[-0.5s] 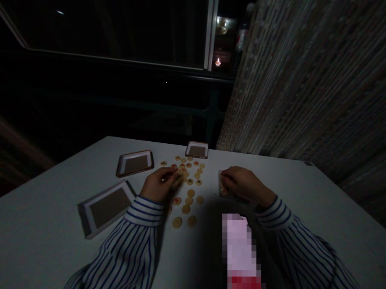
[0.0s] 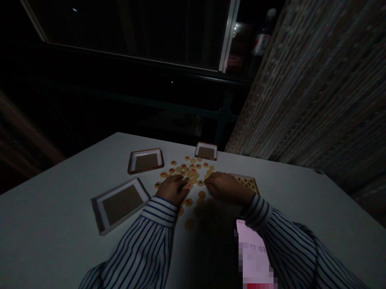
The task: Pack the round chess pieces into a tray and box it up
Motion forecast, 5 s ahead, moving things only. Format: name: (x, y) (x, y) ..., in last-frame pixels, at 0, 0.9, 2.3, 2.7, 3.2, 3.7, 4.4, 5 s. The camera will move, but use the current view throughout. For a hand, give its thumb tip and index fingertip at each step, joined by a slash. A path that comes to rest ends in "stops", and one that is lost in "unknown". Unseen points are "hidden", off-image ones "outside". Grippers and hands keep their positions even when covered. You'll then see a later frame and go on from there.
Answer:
round wooden chess piece with red character: hidden hidden (194, 179) (203, 182) (219, 184) (234, 182) (241, 181) (243, 185)
left hand: (188, 189)/(188, 183) (191, 190)/(188, 186) (200, 182)/(195, 175) (209, 186)/(204, 178) (227, 188)/(221, 179) (242, 184)/(235, 178) (245, 181)/(239, 178) (247, 186)/(239, 181)
right hand: (209, 185)/(207, 187) (199, 189)/(197, 188) (217, 184)/(210, 180) (228, 184)/(219, 179) (240, 186)/(230, 180) (251, 183)/(241, 178) (254, 180)/(246, 179) (249, 183)/(242, 183)

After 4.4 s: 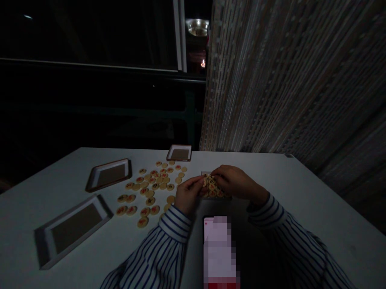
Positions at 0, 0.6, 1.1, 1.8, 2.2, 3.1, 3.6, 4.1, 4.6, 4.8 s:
round wooden chess piece with red character: (204, 181) (207, 184) (207, 184) (206, 183) (206, 182) (220, 182) stops
left hand: (206, 180)/(204, 177) (209, 185)/(205, 180) (207, 184)/(205, 183) (205, 183)/(205, 180) (205, 182)/(205, 179) (203, 189)/(203, 185) stops
right hand: (216, 177)/(211, 177) (213, 181)/(208, 181) (212, 184)/(207, 184) (208, 186)/(203, 182) (207, 188)/(203, 181) (221, 185)/(221, 182) (221, 187)/(222, 187) stops

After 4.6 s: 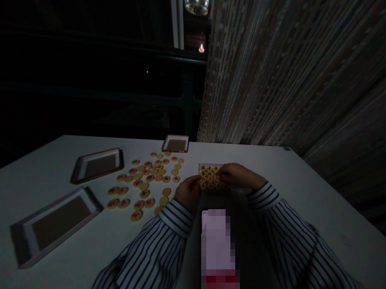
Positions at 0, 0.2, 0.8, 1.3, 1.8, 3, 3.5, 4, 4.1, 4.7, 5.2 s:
left hand: (201, 184)/(203, 178) (201, 184)/(202, 178) (200, 183)/(202, 178) (201, 183)/(202, 178) (201, 184)/(202, 178) (202, 190)/(202, 182) (202, 192)/(201, 183) (202, 192)/(202, 184) (202, 192)/(202, 185) (202, 191)/(203, 185) (198, 192)/(199, 191)
right hand: (220, 178)/(219, 180) (221, 178)/(218, 180) (222, 179)/(219, 181) (222, 179)/(219, 181) (222, 178)/(219, 180) (231, 191)/(230, 177) (231, 194)/(229, 180) (231, 194)/(228, 182) (231, 193)/(228, 182) (231, 191)/(232, 183) (234, 188)/(233, 187)

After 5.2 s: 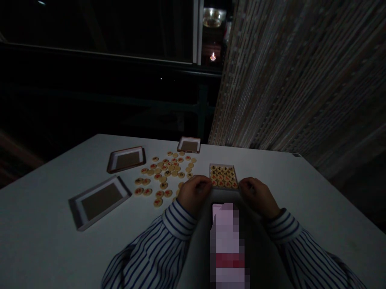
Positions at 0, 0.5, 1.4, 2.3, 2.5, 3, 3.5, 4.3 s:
round wooden chess piece with red character: (168, 193) (168, 193) (168, 194) (167, 192) (164, 190) (161, 185) (167, 184) (194, 177)
left hand: (211, 184)/(211, 184) (164, 186)/(165, 184) (167, 199)/(167, 190) (167, 194)/(167, 188) (166, 192)/(166, 186) (165, 188)/(162, 179) (172, 186)/(171, 181) (200, 179)/(197, 175)
right hand: (242, 185)/(241, 185) (230, 183)/(228, 183) (180, 196)/(176, 189) (177, 196)/(174, 188) (179, 195)/(176, 187) (188, 189)/(181, 181) (196, 184)/(187, 176) (213, 177)/(205, 174)

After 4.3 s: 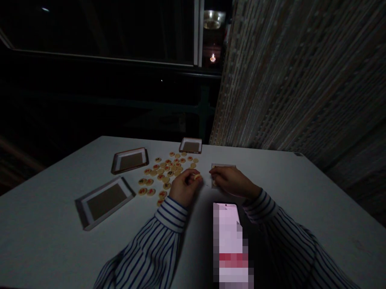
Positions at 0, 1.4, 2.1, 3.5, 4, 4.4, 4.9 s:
round wooden chess piece with red character: (197, 177) (218, 172) (220, 172) (236, 174) stops
left hand: (203, 179)/(200, 175) (220, 177)/(217, 170) (220, 173)/(218, 170) (214, 177)/(214, 175) stops
right hand: (216, 176)/(208, 174) (222, 174)/(219, 174) (221, 176)/(218, 171) (238, 177)/(236, 175) stops

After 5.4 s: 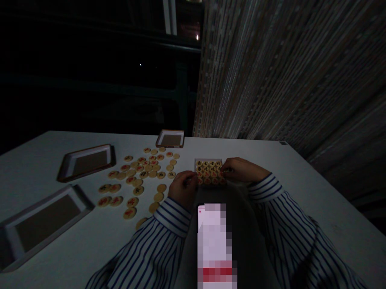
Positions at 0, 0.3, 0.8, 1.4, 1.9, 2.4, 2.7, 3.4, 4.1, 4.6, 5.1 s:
round wooden chess piece with red character: (116, 201) (116, 201) (116, 201) (116, 201) (116, 201) hidden hidden hidden (109, 206) (105, 201) (117, 197)
left hand: (196, 177)/(197, 175) (196, 177)/(197, 175) (196, 177)/(197, 175) (192, 174)/(191, 172) (172, 168)/(170, 169) (120, 186)/(123, 183) (110, 204)/(113, 198) (111, 210)/(113, 196) (115, 208)/(117, 201) (111, 203)/(111, 194) (129, 197)/(127, 188)
right hand: (224, 174)/(221, 174) (224, 174)/(221, 174) (227, 166)/(225, 168) (228, 165)/(227, 166) (225, 165)/(224, 167) (206, 179)/(201, 179) (186, 189)/(182, 189) (142, 204)/(148, 205) (130, 202)/(132, 202) (136, 196)/(134, 195) (154, 188)/(150, 181)

